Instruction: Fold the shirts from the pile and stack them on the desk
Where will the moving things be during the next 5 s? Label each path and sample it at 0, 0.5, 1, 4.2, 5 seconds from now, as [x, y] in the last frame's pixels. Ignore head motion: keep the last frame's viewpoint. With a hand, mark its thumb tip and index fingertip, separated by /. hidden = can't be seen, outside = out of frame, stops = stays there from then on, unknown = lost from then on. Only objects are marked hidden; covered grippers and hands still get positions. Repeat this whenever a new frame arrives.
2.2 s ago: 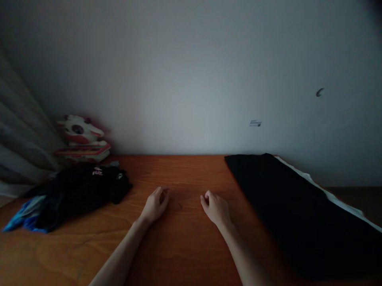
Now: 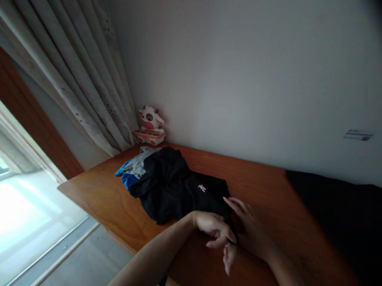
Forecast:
black T-shirt with pink and white logo: [182, 193] [219, 203] [222, 190] [223, 235] [221, 235]
left hand: [234, 240]/[212, 242] [228, 204]/[224, 191] [200, 169]/[200, 169] [220, 199]/[220, 189] [227, 190]/[223, 189]

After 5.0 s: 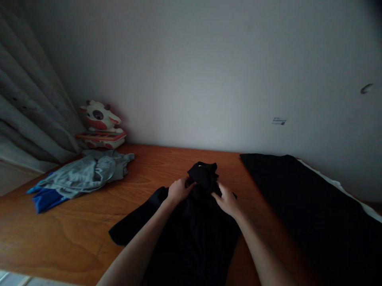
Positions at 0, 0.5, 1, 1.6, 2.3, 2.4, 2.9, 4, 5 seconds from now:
black T-shirt with pink and white logo: [191, 228] [193, 228] [196, 221] [196, 222] [196, 225] [196, 225] [197, 228] [195, 229] [192, 225]
left hand: [194, 184]/[191, 183] [196, 189]/[192, 179] [175, 166]/[178, 168] [169, 171]/[162, 164] [173, 181]/[171, 172] [171, 177]/[169, 174] [158, 171]/[160, 175] [164, 178]/[165, 175] [142, 202]/[139, 204]

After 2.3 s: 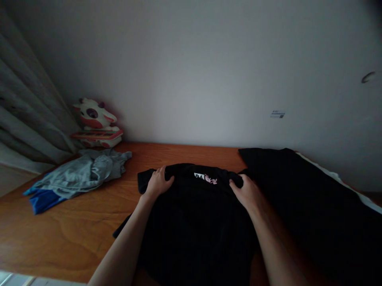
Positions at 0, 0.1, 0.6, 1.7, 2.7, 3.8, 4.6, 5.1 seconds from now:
black T-shirt with pink and white logo: [196, 220] [195, 220] [195, 223] [194, 224] [190, 221] [193, 209] [194, 215] [192, 212]
left hand: [171, 178]/[169, 169] [169, 174]/[168, 171] [155, 168]/[157, 172] [162, 176]/[162, 173] [140, 200]/[137, 202] [150, 199]/[145, 202] [121, 237]/[136, 234] unknown
right hand: [232, 179]/[235, 176] [235, 178]/[237, 174] [235, 177]/[235, 186] [232, 190]/[226, 180] [256, 193]/[252, 192] [233, 218]/[246, 228] [264, 271]/[250, 247] unknown

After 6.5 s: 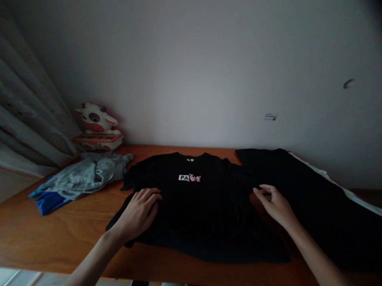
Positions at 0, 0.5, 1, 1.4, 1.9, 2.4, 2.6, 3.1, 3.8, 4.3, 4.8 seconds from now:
left hand: [155, 203]/[161, 200] [194, 189]/[195, 181] [193, 190]/[192, 179] [193, 190]/[193, 179] [194, 190]/[189, 177] [191, 187]/[184, 175] [186, 185]/[182, 175] [137, 165]/[138, 161] [134, 162]/[130, 162] [162, 191]/[169, 175] [148, 192]/[154, 190]
right hand: [256, 188]/[258, 187] [248, 176]/[251, 179] [250, 166]/[252, 173] [262, 168]/[265, 167] [235, 183]/[236, 177] [195, 178]/[199, 175] [192, 179]/[196, 172] [193, 179]/[196, 173] unknown

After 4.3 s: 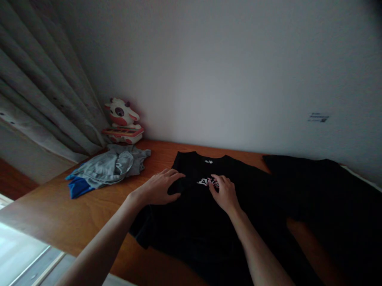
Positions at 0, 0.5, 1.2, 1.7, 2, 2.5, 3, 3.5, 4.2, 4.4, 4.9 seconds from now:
left hand: [179, 193]/[186, 177] [164, 192]/[170, 190] [183, 160]/[186, 161] [185, 160]/[188, 158] [176, 173]/[181, 170] [174, 173]/[178, 168] [183, 197]/[177, 192] [181, 190]/[178, 193] [174, 181]/[180, 176] [177, 181]/[181, 175] [191, 165]/[186, 158]
right hand: [211, 182]/[211, 176] [209, 185]/[207, 181] [208, 185]/[206, 181] [209, 185]/[207, 181] [209, 185]/[207, 181] [201, 174]/[205, 176] [200, 173]/[201, 176] [203, 169]/[204, 171] [179, 195]/[182, 181] [176, 199]/[179, 185] [181, 200]/[176, 194]

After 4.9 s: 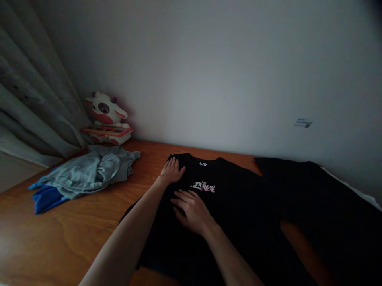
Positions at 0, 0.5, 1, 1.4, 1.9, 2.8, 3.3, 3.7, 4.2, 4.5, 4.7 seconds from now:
left hand: [184, 168]/[179, 160] [187, 176]/[184, 167] [197, 188]/[197, 176] [198, 189]/[196, 176] [206, 189]/[202, 179] [215, 198]/[216, 186] [216, 197]/[217, 187] [217, 197]/[218, 187] [217, 197]/[219, 188] [217, 197]/[218, 188] [216, 196]/[216, 184]
right hand: [175, 208]/[169, 201] [176, 200]/[175, 209] [214, 178]/[212, 176] [217, 184]/[224, 178] [218, 184]/[225, 177] [226, 189]/[229, 182] [227, 188]/[228, 182] [277, 188]/[283, 182] [276, 190]/[294, 195] [273, 191]/[277, 189] [272, 186]/[275, 181]

